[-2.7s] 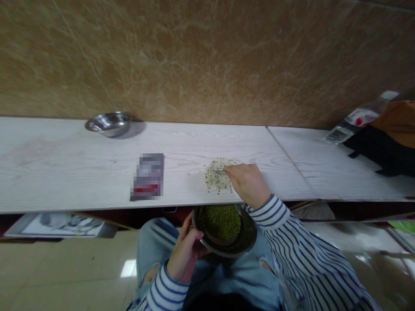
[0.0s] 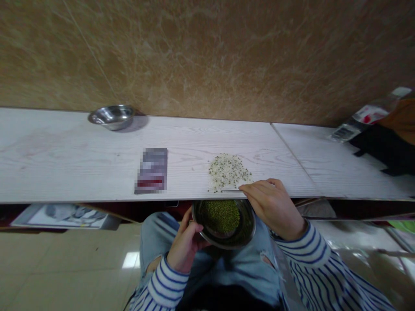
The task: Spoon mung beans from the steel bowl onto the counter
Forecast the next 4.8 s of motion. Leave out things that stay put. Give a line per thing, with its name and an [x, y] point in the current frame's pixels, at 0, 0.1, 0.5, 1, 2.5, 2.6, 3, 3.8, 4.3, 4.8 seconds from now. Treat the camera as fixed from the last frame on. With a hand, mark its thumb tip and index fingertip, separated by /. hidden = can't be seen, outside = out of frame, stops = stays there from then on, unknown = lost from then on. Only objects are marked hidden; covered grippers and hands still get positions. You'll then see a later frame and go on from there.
thin metal utensil: [231, 190] [232, 191] [227, 191] [234, 191] [224, 192] [217, 190] [221, 175] [232, 155] [228, 164] [229, 174]
right hand: [247, 193]/[240, 190] [247, 194]/[240, 190] [243, 194]/[235, 190] [250, 197]/[242, 191] [237, 197]/[229, 192] [232, 193]/[224, 188] [232, 178]/[226, 173] [243, 158]/[238, 155] [241, 166]/[234, 163] [242, 177]/[234, 173]

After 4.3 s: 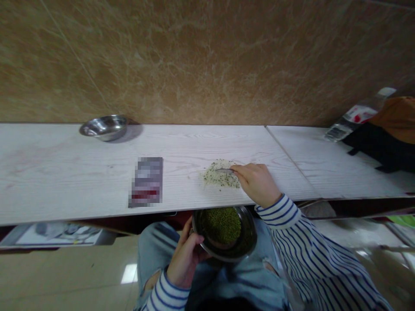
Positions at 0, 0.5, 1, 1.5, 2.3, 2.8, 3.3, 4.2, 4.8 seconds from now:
steel bowl of green mung beans: [224, 232] [226, 233] [226, 232] [227, 233] [226, 233] [225, 233] [218, 232] [216, 231] [204, 232]
thin metal utensil: [224, 171] [225, 181] [233, 185] [239, 195] [230, 197] [224, 193] [213, 190] [208, 202] [196, 190]
left hand: [202, 236]/[197, 215] [204, 236]/[199, 215] [204, 237]/[199, 215] [204, 238]/[199, 217] [204, 237]/[199, 216] [202, 237]/[197, 216] [196, 236]/[192, 215] [194, 234]/[189, 213] [182, 238]/[178, 215]
right hand: [237, 173]/[230, 169] [238, 184]/[230, 180] [249, 191]/[240, 186] [255, 200]/[246, 195] [246, 201]/[237, 196] [237, 199]/[230, 192] [225, 195]/[219, 189] [223, 202]/[213, 199] [207, 195]/[203, 189]

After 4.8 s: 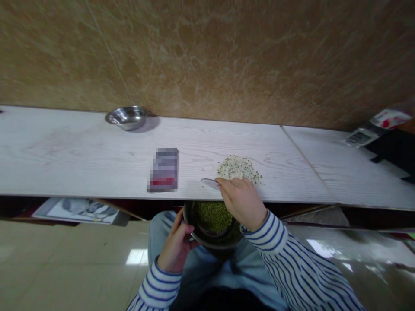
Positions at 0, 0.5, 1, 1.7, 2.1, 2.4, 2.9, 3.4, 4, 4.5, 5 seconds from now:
steel bowl of green mung beans: [215, 223] [207, 228] [228, 232] [239, 233] [233, 231] [231, 231] [235, 234] [238, 234] [241, 231] stops
thin metal utensil: [211, 182] [215, 199] [258, 195] [274, 190] [247, 181] [241, 172] [251, 153] [249, 161] [252, 172] [255, 180] [261, 184]
left hand: [194, 225]/[190, 205] [185, 238]/[181, 212] [205, 237]/[202, 215] [219, 231]/[214, 212] [213, 229]/[206, 211] [210, 228]/[203, 211] [213, 234]/[207, 215] [216, 235]/[211, 215] [219, 233]/[213, 213] stops
right hand: [222, 187]/[216, 182] [228, 202]/[221, 197] [273, 204]/[266, 195] [286, 193]/[278, 188] [258, 179]/[249, 177] [252, 171]/[244, 169] [258, 154]/[253, 152] [258, 163]/[251, 160] [262, 174]/[253, 171] [266, 181]/[258, 177] [275, 187]/[266, 184]

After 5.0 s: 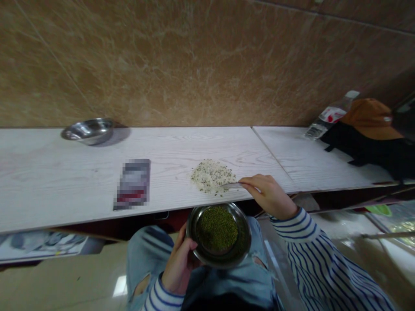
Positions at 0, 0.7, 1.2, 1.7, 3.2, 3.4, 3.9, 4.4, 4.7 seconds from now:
thin metal utensil: [232, 184] [227, 184] [243, 178] [248, 182] [244, 189] [247, 189] [245, 188] [240, 190] [243, 192]
right hand: [244, 186]/[237, 183] [238, 184]/[231, 182] [253, 181]/[248, 177] [258, 187]/[254, 182] [256, 192]/[251, 187] [258, 194]/[252, 189] [255, 193]/[250, 188] [252, 195]/[247, 190] [254, 198]/[249, 193]

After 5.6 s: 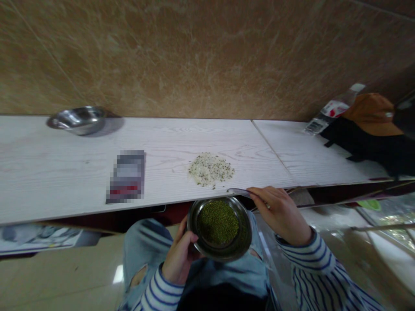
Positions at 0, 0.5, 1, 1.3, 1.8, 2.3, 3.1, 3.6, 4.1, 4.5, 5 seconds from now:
steel bowl of green mung beans: [220, 228] [221, 227] [213, 228] [213, 228] [211, 228] [211, 227] [208, 227] [206, 227] [206, 227] [204, 227] [202, 227]
thin metal utensil: [239, 192] [240, 189] [230, 189] [226, 187] [223, 187] [219, 193] [217, 184] [215, 181] [214, 185] [209, 192] [204, 182]
left hand: [198, 235]/[194, 214] [198, 235]/[194, 213] [191, 236]/[187, 214] [190, 235]/[186, 214] [188, 236]/[185, 213] [187, 235]/[185, 212] [185, 236]/[182, 213] [183, 236]/[180, 213] [182, 235]/[180, 213] [181, 235]/[178, 211] [179, 235]/[175, 212]
right hand: [253, 197]/[246, 192] [253, 194]/[247, 188] [242, 192]/[236, 187] [239, 190]/[232, 185] [235, 190]/[229, 185] [233, 194]/[226, 190] [229, 188]/[223, 183] [226, 184]/[221, 179] [224, 187]/[218, 182] [222, 193]/[215, 189] [215, 186]/[210, 180]

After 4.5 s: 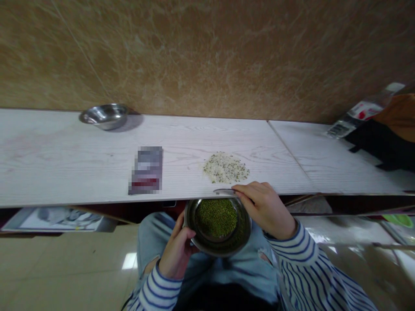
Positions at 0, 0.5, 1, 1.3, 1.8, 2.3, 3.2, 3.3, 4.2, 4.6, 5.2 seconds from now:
thin metal utensil: [225, 191] [219, 181] [227, 174] [228, 174] [226, 179] [227, 183] [233, 188] [232, 187] [233, 186] [228, 188] [225, 189]
right hand: [238, 194]/[231, 189] [231, 186]/[226, 180] [238, 177]/[233, 171] [239, 179]/[234, 173] [237, 185]/[232, 179] [239, 189]/[233, 183] [246, 195]/[240, 188] [245, 194]/[238, 187] [245, 194]/[239, 186] [241, 194]/[235, 187] [237, 196]/[231, 190]

